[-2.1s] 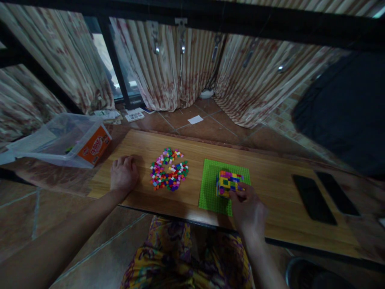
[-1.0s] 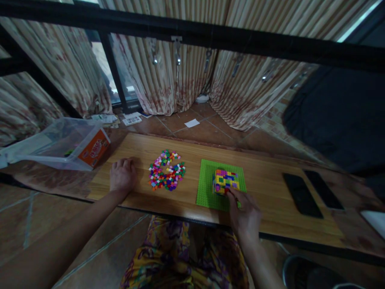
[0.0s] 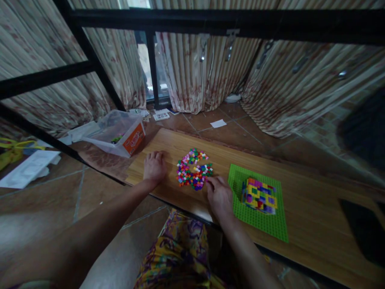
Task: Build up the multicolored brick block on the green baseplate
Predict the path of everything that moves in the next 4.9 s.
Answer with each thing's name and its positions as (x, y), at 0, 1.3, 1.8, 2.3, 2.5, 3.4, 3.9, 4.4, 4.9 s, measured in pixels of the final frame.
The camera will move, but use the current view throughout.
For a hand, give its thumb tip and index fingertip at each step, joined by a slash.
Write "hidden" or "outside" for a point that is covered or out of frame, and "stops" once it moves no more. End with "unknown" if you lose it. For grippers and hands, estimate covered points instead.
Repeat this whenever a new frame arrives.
small magenta brick: hidden (238, 212) (262, 202) (261, 201) (260, 203) (261, 203) hidden hidden hidden
right hand: (209, 182)/(205, 181) (243, 216)/(237, 213) (264, 205)/(263, 202) (264, 206)/(262, 202) (263, 205)/(263, 201) (268, 207)/(272, 205) (268, 198)/(278, 193) (266, 199)/(270, 191) (280, 214)/(275, 202)

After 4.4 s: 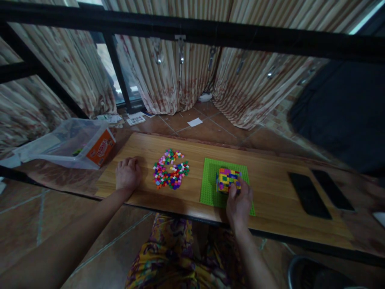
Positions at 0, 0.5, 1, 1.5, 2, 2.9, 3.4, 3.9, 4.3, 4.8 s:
small pale pink brick: hidden hidden hidden hidden (187, 167) (224, 189) (226, 184) stops
right hand: (234, 185)/(237, 177) (242, 195)/(240, 186) (183, 191)/(179, 187) (184, 183)/(182, 181) (188, 168)/(184, 167) (227, 194)/(224, 192) (228, 185)/(226, 183) unknown

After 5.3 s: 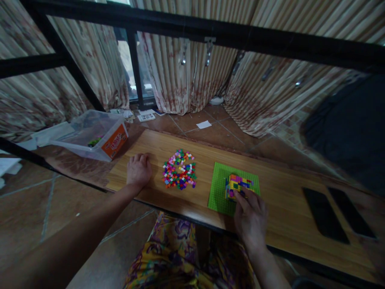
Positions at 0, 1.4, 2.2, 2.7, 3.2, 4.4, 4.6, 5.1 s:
small pink brick: hidden hidden hidden (207, 186) (239, 191) (240, 189) (240, 189) hidden
right hand: (239, 200)/(232, 192) (195, 170)/(191, 170) (193, 170)/(190, 171) (212, 187)/(206, 185) (242, 193)/(238, 188) (244, 189)/(248, 184) (242, 189)/(248, 183) (240, 190)/(248, 182)

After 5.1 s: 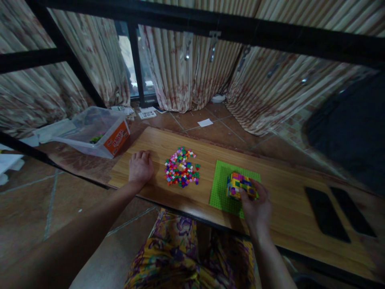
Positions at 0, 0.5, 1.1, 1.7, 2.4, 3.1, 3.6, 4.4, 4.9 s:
small white brick: hidden hidden hidden hidden (224, 198) (242, 191) (242, 190) (244, 189) hidden
right hand: (243, 188)/(250, 180) (250, 181)/(251, 175) (195, 167)/(191, 169) (196, 169)/(194, 172) (225, 200)/(223, 195) (244, 190)/(239, 190) (243, 191)/(240, 188) (245, 189)/(244, 185) (244, 188)/(245, 184)

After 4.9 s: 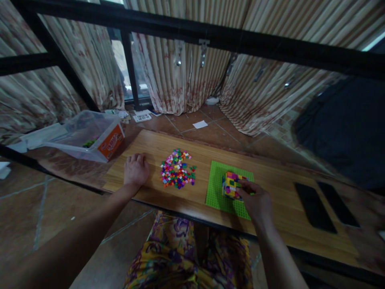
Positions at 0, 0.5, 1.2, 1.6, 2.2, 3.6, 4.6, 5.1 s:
small dark red brick: hidden hidden hidden (184, 177) (214, 199) (231, 190) hidden hidden
right hand: (238, 187)/(238, 183) (197, 177)/(194, 178) (192, 174)/(188, 174) (185, 176)/(184, 178) (216, 203)/(212, 199) (232, 188)/(232, 191) (210, 184)/(206, 183) (185, 170)/(182, 170)

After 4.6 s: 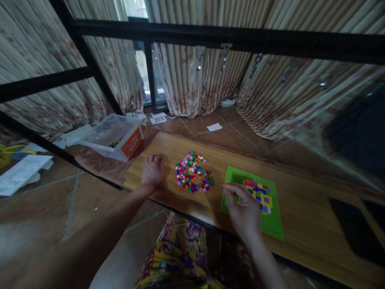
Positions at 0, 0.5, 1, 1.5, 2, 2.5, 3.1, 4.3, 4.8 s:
small pinkish-white brick: hidden hidden (201, 173) (251, 206) (255, 200) stops
right hand: (228, 189)/(223, 188) (200, 172)/(197, 172) (203, 175)/(199, 173) (254, 208)/(251, 206) (256, 202)/(253, 200) (254, 201)/(253, 201) (254, 197)/(254, 199) stops

